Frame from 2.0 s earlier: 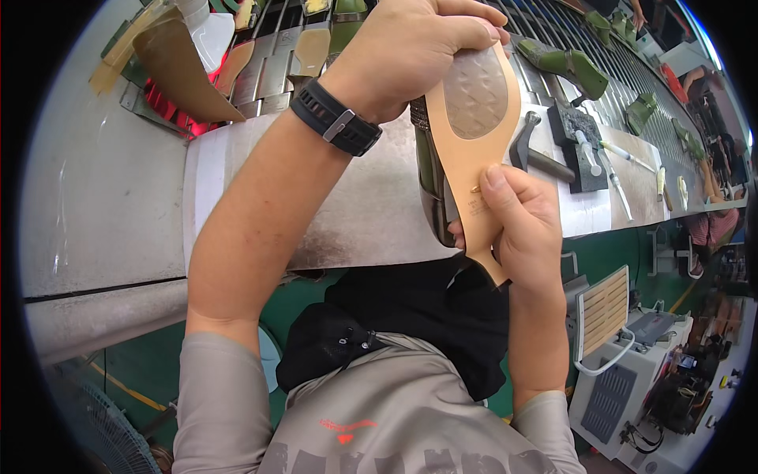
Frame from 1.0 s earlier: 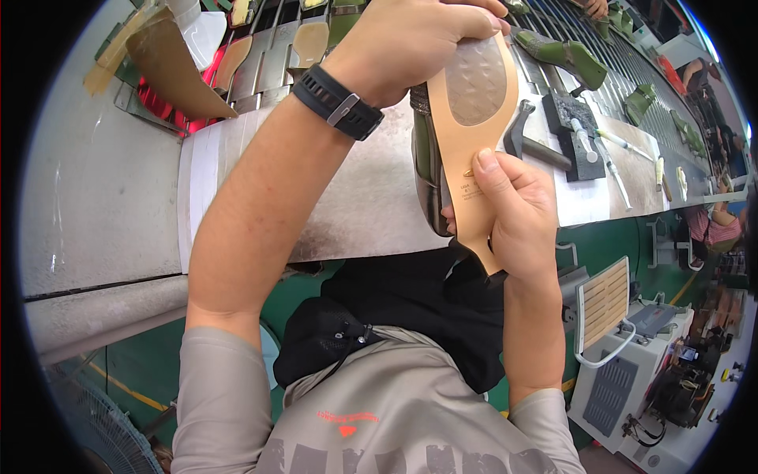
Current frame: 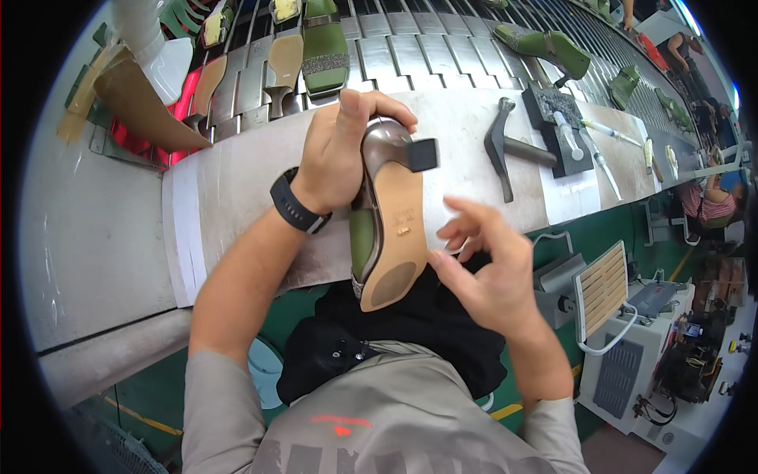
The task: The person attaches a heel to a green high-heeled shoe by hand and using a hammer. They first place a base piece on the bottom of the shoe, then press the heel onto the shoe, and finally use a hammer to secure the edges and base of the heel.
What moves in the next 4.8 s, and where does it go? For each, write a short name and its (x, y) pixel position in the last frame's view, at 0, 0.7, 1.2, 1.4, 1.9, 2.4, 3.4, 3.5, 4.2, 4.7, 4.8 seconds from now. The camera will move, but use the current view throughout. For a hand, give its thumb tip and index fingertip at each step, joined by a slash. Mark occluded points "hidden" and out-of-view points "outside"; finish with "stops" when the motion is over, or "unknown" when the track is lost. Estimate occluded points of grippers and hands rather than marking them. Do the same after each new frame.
green shoe on a last with metallic straps: (365, 219) (354, 200) (363, 209) (352, 212) (340, 207) (342, 224) (369, 216) (369, 215) (371, 200) (347, 205) (346, 204)
tan sole with metallic heel: (400, 219) (396, 214) (405, 223) (390, 225) (368, 216) (370, 229) (412, 211) (413, 211) (411, 207) (344, 248) (346, 247)
left hand: (345, 80)/(409, 122) (368, 153)/(411, 121) (385, 180)/(407, 124) (352, 102)/(407, 124) (327, 101)/(396, 142) (372, 141)/(388, 139) (417, 100)/(409, 111) (418, 99)/(409, 111) (376, 95)/(370, 85) (361, 280)/(334, 201) (361, 279)/(335, 203)
right hand: (431, 253)/(449, 196) (419, 194)/(433, 157) (429, 215)/(445, 179) (422, 208)/(417, 164) (385, 205)/(381, 164) (390, 199)/(380, 163) (391, 160)/(391, 156) (392, 164)/(391, 160) (374, 152)/(385, 129) (371, 247)/(364, 181) (369, 243)/(362, 182)

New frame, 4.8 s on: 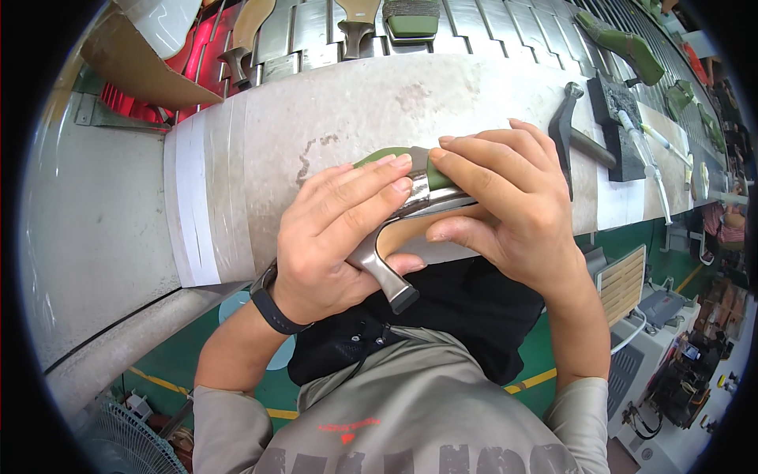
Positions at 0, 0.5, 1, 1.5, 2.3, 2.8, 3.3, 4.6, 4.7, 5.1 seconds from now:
green shoe on a last with metallic straps: (417, 178) (416, 178) (414, 182) (450, 167) (461, 161) (490, 168) (489, 162) (450, 171) stops
tan sole with metallic heel: (412, 229) (412, 233) (410, 244) (462, 207) (478, 196) (506, 170) (505, 170) (453, 209) (444, 212) (448, 214)
cobbler's hammer: (573, 136) (573, 136) (573, 136) (573, 136) (560, 204) (568, 226) (598, 168) (503, 291) (489, 297) (485, 300)
left hand: (422, 265)/(407, 176) (425, 267)/(410, 190) (429, 271)/(416, 196) (445, 265)/(440, 150) (479, 183)/(474, 107) (473, 200)/(527, 115) (473, 212)/(514, 98) (453, 176)/(458, 128) (452, 174)/(457, 128) (449, 180)/(454, 132)
right hand: (436, 226)/(441, 155) (446, 227)/(446, 163) (442, 218)/(446, 164) (537, 154)/(561, 109) (563, 190)/(563, 155) (553, 223)/(550, 186) (563, 167)/(559, 137) (463, 264)/(493, 222) (443, 277)/(469, 236) (439, 292)/(446, 247)

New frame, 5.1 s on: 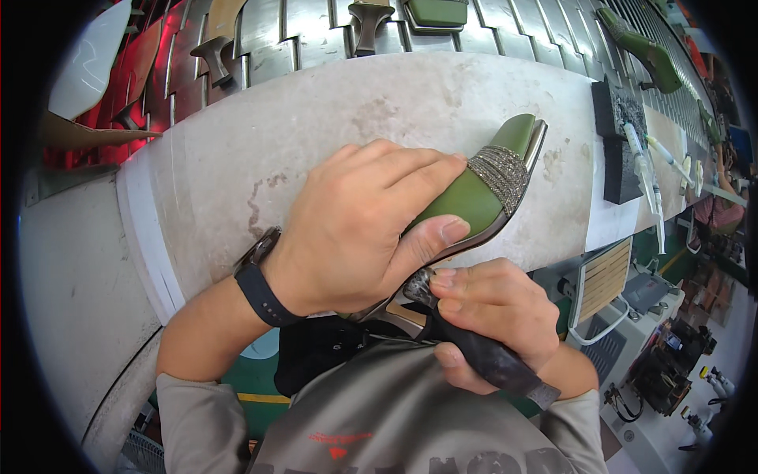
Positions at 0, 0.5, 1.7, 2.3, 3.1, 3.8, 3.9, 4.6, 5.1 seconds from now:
green shoe on a last with metallic straps: (450, 213) (427, 219) (453, 189) (517, 388) (325, 395) (324, 258) stops
tan sole with metallic heel: (444, 258) (437, 251) (470, 209) (570, 376) (405, 392) (388, 264) stops
cobbler's hammer: (480, 347) (489, 359) (601, 158) (627, 472) outside (480, 357) (482, 360) (467, 440) (470, 444)
left hand: (447, 220)/(454, 157) (428, 189)/(440, 150) (455, 223)/(467, 108) (550, 367)/(715, 292) (449, 418)/outside (401, 334)/(368, 336) (402, 335)/(368, 337) (376, 336)/(378, 333) (401, 332)/(365, 325)
right hand: (433, 334)/(442, 298) (442, 331)/(466, 303) (573, 110)/(562, 98) (591, 465)/(648, 436) outside (461, 356)/(451, 323) (464, 362)/(456, 328) (423, 420)/(418, 394) (449, 464)/(455, 412)

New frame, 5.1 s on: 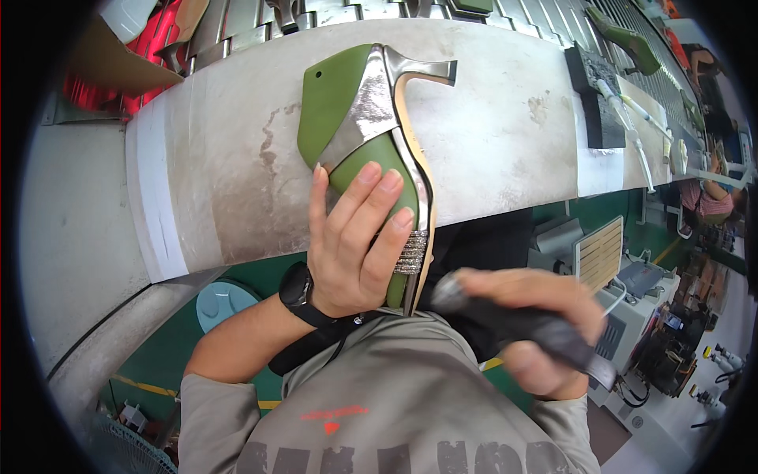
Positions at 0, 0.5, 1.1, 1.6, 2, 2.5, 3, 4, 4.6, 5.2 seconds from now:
green shoe on a last with metallic straps: (365, 160) (362, 156) (367, 167) (369, 190) (366, 191) (357, 185) (258, 90) outside stops
tan sole with metallic heel: (420, 166) (422, 161) (421, 164) (425, 180) (425, 179) (420, 183) (301, 170) hidden hidden hidden
cobbler's hammer: (527, 326) (568, 230) (537, 245) (500, 152) (505, 114) (504, 94) (510, 114) (534, 124) stops
tan sole with metallic heel: (285, 12) (285, 12) (285, 12) (285, 12) (285, 12) (285, 12) (285, 12) outside outside outside
left hand: (428, 252)/(406, 208) (431, 246)/(404, 201) (410, 241)/(415, 220) (420, 261)/(426, 243) (418, 258)/(423, 242) (415, 257)/(416, 238) (231, 281)/(203, 181) outside outside outside
right hand: (507, 362)/(503, 295) (575, 229)/(557, 181) (499, 237)/(500, 201) (471, 126)/(462, 111) (442, 96)/(441, 93) (421, 103)/(424, 107) (520, 144)/(522, 89) outside (360, 45)/(364, 37) (372, 40)/(376, 33)

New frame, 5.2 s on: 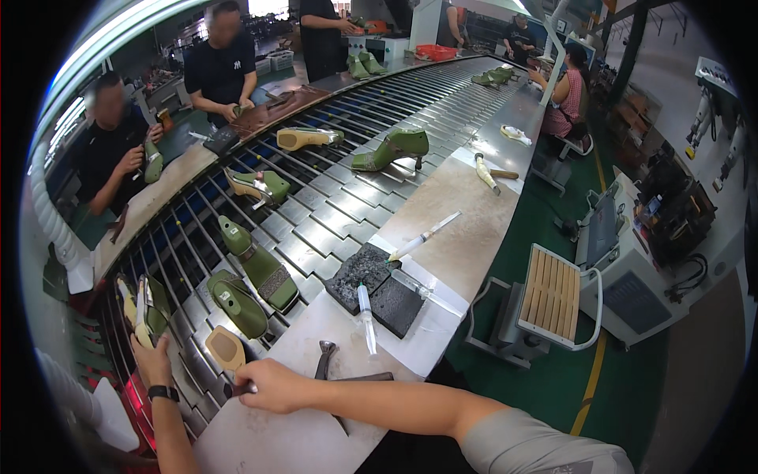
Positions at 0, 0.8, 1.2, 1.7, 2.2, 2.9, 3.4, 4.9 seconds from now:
green shoe on a last with metallic straps: (152, 310) (230, 464) (283, 467) outside outside outside outside outside
tan sole with metallic heel: (230, 355) (252, 417) (245, 416) (253, 425) (324, 465) outside outside outside
left hand: (150, 343)/(122, 337) outside outside outside outside outside/(178, 461) unknown
right hand: (238, 405)/(236, 393) (259, 437)/(294, 436) (268, 432)/(301, 437) (304, 443)/(297, 422) outside/(381, 473) outside outside outside

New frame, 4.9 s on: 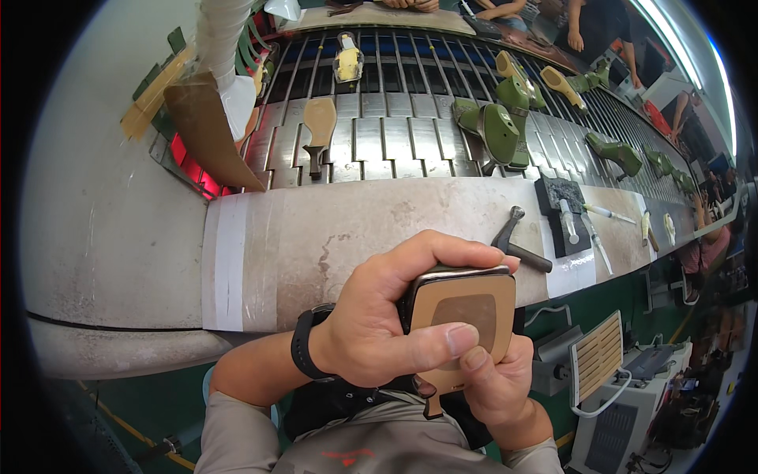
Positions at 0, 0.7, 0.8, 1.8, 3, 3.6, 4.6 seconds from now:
green shoe on a last with metallic straps: (415, 290) (437, 280) (438, 281) (392, 310) (360, 287) (412, 277) (355, 264)
tan sole with metallic heel: (459, 332) (492, 287) (493, 287) (399, 362) (324, 317) (412, 306) (371, 288)
left hand: (462, 329)/(488, 254) (470, 190)/(500, 179) (472, 192)/(502, 181) (376, 323)/(386, 302) (292, 237)/(286, 225) (436, 300)/(434, 237) (314, 189)/(386, 222)
right hand: (466, 345)/(432, 344) (518, 273)/(471, 276) (518, 273)/(473, 274) (408, 380)/(407, 377) (363, 340)/(380, 341) (408, 316)/(443, 228) (377, 279)/(371, 240)

